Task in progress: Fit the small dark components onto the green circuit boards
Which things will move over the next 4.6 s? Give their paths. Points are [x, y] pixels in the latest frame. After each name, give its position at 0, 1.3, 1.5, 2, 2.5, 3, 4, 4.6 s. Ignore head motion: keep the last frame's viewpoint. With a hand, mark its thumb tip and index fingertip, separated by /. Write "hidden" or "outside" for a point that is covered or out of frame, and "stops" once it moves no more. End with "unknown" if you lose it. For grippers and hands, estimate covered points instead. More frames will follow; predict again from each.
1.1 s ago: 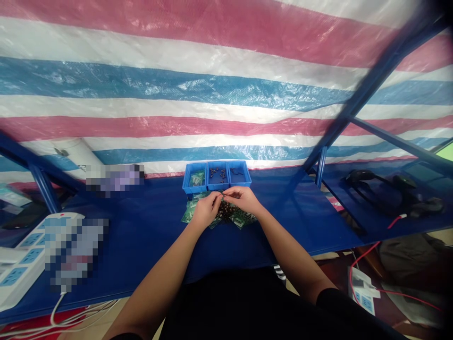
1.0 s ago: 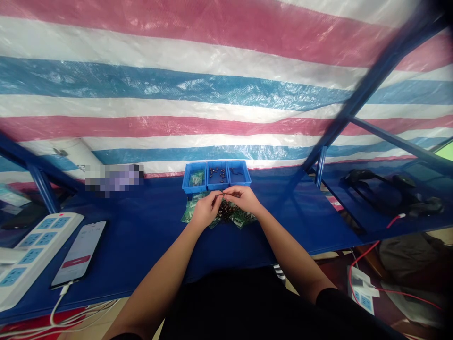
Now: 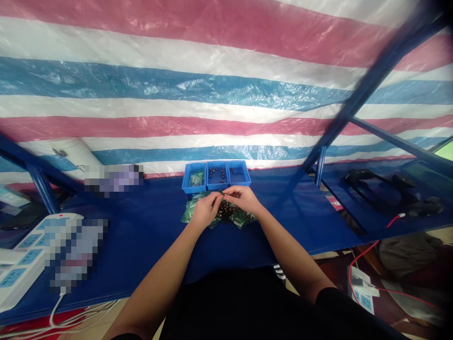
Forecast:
right hand: [225, 198]/[223, 193] [228, 203]/[222, 202] [226, 208]/[220, 203] [226, 199]/[220, 197] [229, 191]/[227, 189] [226, 195]/[223, 192] stops

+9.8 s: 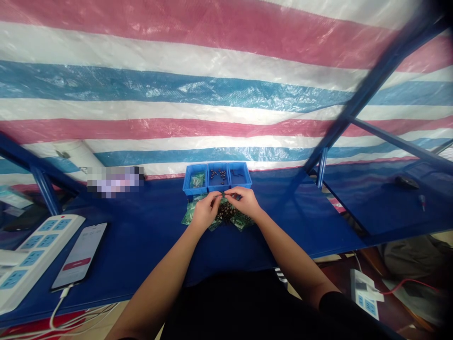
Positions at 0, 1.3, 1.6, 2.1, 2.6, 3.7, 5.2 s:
small dark component: [224, 194] [224, 194] [224, 194] [225, 194] [244, 176] hidden hidden
right hand: [227, 197]/[224, 193] [227, 198]/[224, 193] [227, 198]/[224, 193] [228, 197]/[225, 195] [247, 181]/[246, 177] [236, 193]/[234, 192] [237, 202]/[232, 200]

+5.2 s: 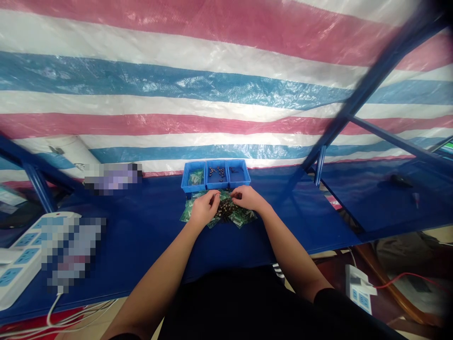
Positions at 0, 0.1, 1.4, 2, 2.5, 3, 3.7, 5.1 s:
small dark component: hidden [231, 195] [224, 191] stops
right hand: [235, 199]/[230, 198] [235, 200]/[230, 197] [225, 193]/[225, 191] [223, 198]/[219, 195] [225, 194]/[223, 192] [225, 193]/[223, 191] [225, 192]/[223, 191] [224, 196]/[222, 192]

